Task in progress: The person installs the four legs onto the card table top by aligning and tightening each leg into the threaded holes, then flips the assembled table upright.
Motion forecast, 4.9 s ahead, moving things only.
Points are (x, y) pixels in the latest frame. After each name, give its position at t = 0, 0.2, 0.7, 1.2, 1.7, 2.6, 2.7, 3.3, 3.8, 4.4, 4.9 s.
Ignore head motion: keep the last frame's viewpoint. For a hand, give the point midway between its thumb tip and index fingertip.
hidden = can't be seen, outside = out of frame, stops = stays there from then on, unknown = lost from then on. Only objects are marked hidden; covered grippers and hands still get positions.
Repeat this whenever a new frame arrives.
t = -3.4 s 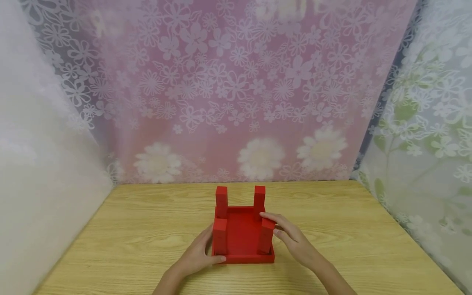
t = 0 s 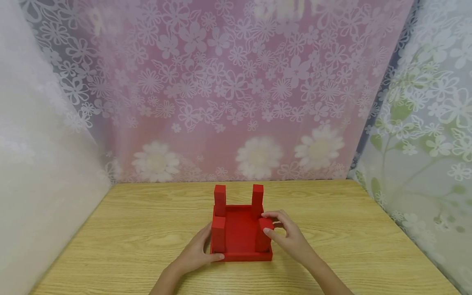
right hand: (268, 221) (268, 220) (269, 220) (268, 222) (267, 221) (266, 223) (266, 223) (264, 237) (262, 245) (263, 240) unknown

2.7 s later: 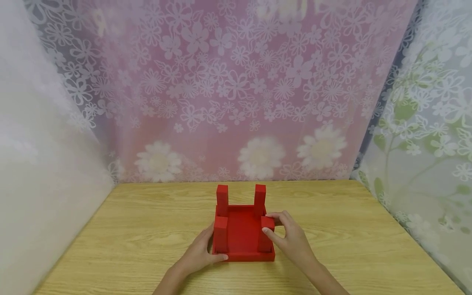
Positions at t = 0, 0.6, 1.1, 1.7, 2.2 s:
right hand: (268, 223) (267, 237) (264, 245) (266, 240) unknown

